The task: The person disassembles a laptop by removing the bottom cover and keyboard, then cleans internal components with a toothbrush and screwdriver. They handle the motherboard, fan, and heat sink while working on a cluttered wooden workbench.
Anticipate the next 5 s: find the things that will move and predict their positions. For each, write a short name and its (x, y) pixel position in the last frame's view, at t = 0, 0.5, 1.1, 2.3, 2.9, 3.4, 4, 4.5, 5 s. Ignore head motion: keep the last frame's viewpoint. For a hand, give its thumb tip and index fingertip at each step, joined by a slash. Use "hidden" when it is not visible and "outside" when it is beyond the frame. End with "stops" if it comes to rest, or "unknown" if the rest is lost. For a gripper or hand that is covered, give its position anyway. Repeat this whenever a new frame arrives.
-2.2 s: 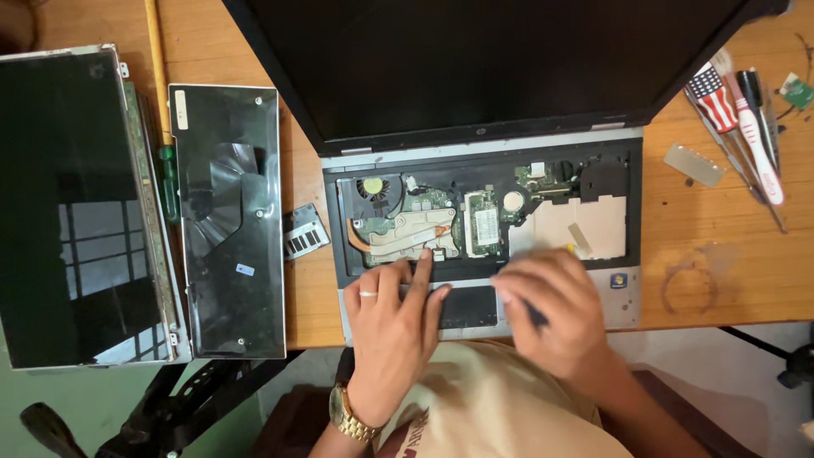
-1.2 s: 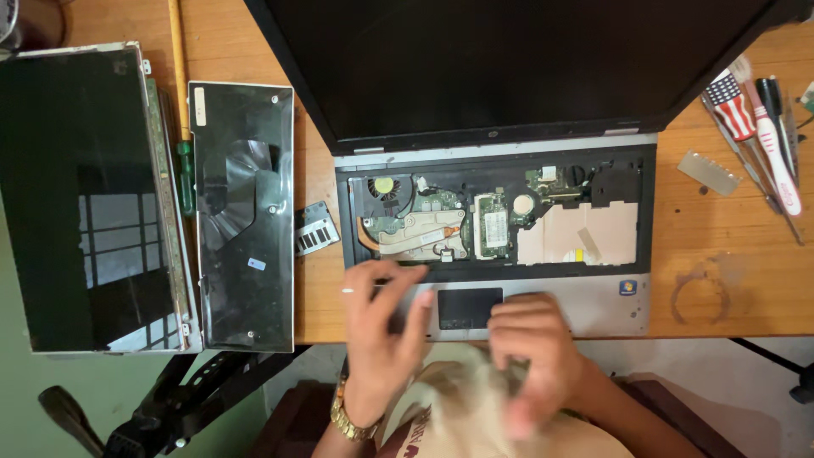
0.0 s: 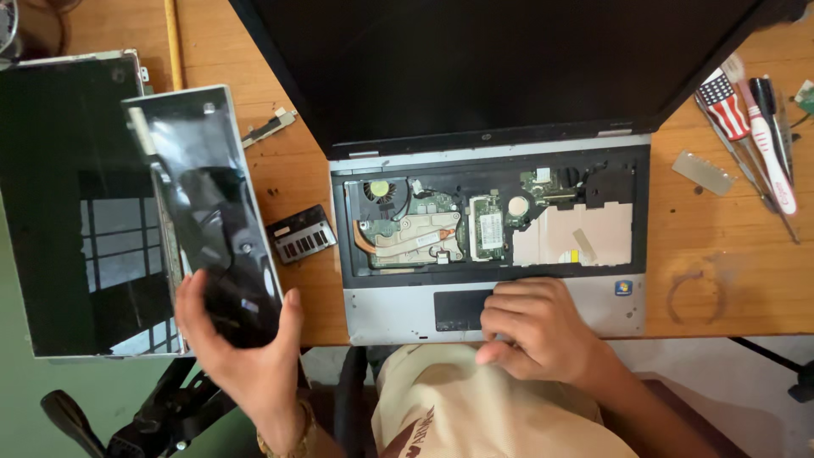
black laptop keyboard with ribbon cable: (211, 219) (488, 308) (469, 308) stops
flat metal scraper blade: (702, 173) (702, 173) (702, 173) (702, 173) (702, 173) (702, 173) (707, 167) (699, 177) (579, 312)
black marker pen: (768, 121) (768, 121) (768, 121) (790, 88) outside outside (771, 138) stops
left hand: (294, 297)/(204, 274) (413, 385)/(412, 311) (448, 375)/(470, 291) (518, 290)/(517, 270) (517, 327)/(533, 288) (545, 327)/(532, 265) (543, 340)/(553, 286) (530, 333)/(548, 289) (525, 334)/(546, 292)
right hand: (471, 358)/(508, 335) (697, 299)/(590, 247) (575, 262)/(583, 251) (782, 106)/(801, 91) outside outside (692, 186)/(708, 169) (694, 185)/(718, 176) (562, 309)/(569, 295)

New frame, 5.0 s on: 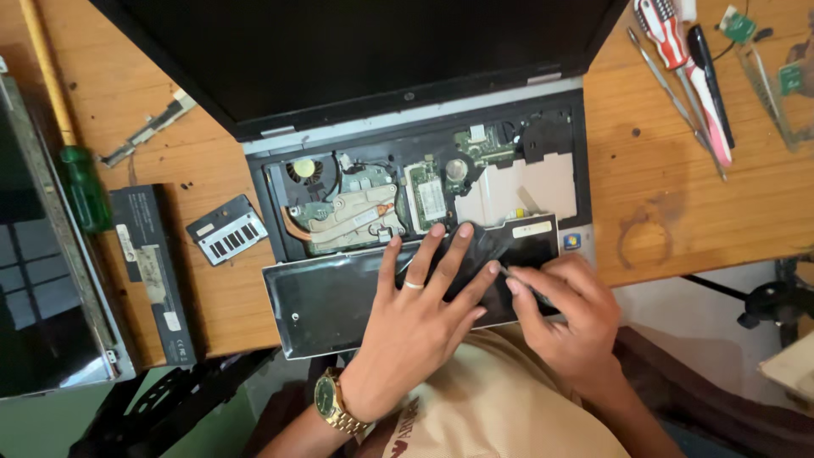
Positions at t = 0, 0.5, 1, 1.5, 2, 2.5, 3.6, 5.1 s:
flat metal scraper blade: (525, 286) (531, 270) (527, 275) (518, 280) (525, 276) (528, 268) (523, 286) (522, 283)
right hand: (513, 283)/(517, 268) (514, 264)/(520, 250) (513, 268)/(518, 252) (512, 270)/(513, 256) (510, 270)/(511, 254) (506, 269)/(514, 262) (513, 280)/(523, 271) (512, 276)/(527, 282)

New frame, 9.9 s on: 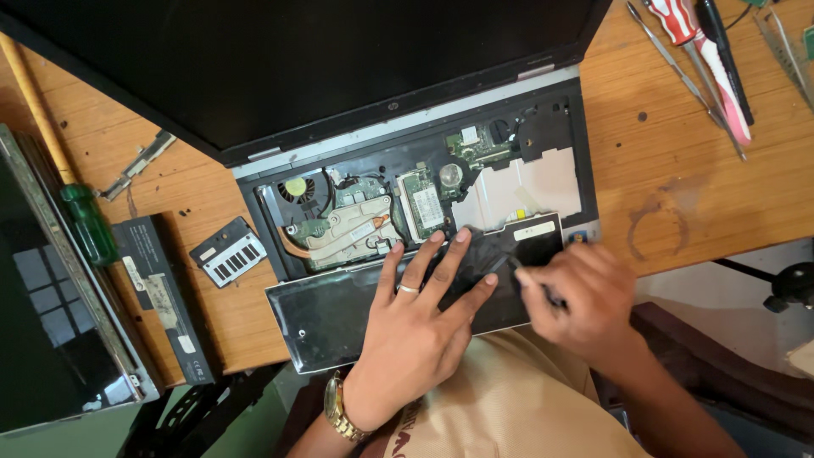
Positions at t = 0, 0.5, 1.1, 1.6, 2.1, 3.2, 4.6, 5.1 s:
flat metal scraper blade: (535, 276) (537, 273) (523, 296) (533, 295) (531, 294) (528, 287) (525, 292) (524, 298)
right hand: (520, 272)/(535, 280) (517, 271)/(532, 278) (516, 282)/(529, 289) (515, 279)/(528, 287) (516, 279)/(526, 284) (516, 275)/(530, 282) (511, 284)/(520, 292) (507, 284)/(520, 291)

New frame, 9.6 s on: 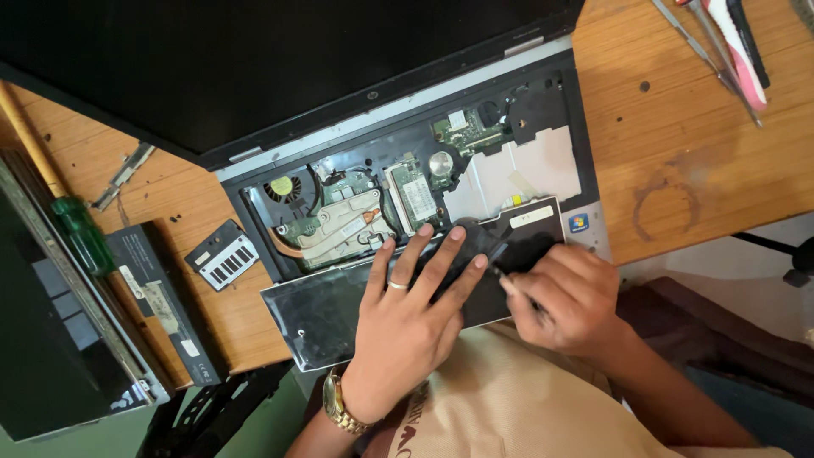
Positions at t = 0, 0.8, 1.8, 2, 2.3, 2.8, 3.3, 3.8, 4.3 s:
flat metal scraper blade: (518, 288) (517, 280) (516, 281) (540, 278) (522, 292) (512, 295) (521, 292) (715, 138) (699, 127)
left hand: (451, 302)/(479, 259) (453, 303)/(479, 260) (454, 307)/(480, 262) (455, 307)/(481, 262) (455, 306)/(481, 260) (455, 308)/(482, 264) (459, 307)/(486, 264) (455, 307)/(437, 269) (392, 285)/(393, 278)
right hand: (509, 271)/(517, 275) (509, 272)/(517, 277) (520, 273)/(525, 273) (528, 275)/(535, 277) (518, 271)/(525, 273) (518, 272)/(526, 277) (525, 269)/(538, 279) (647, 176)/(721, 150) (533, 326)/(543, 255)

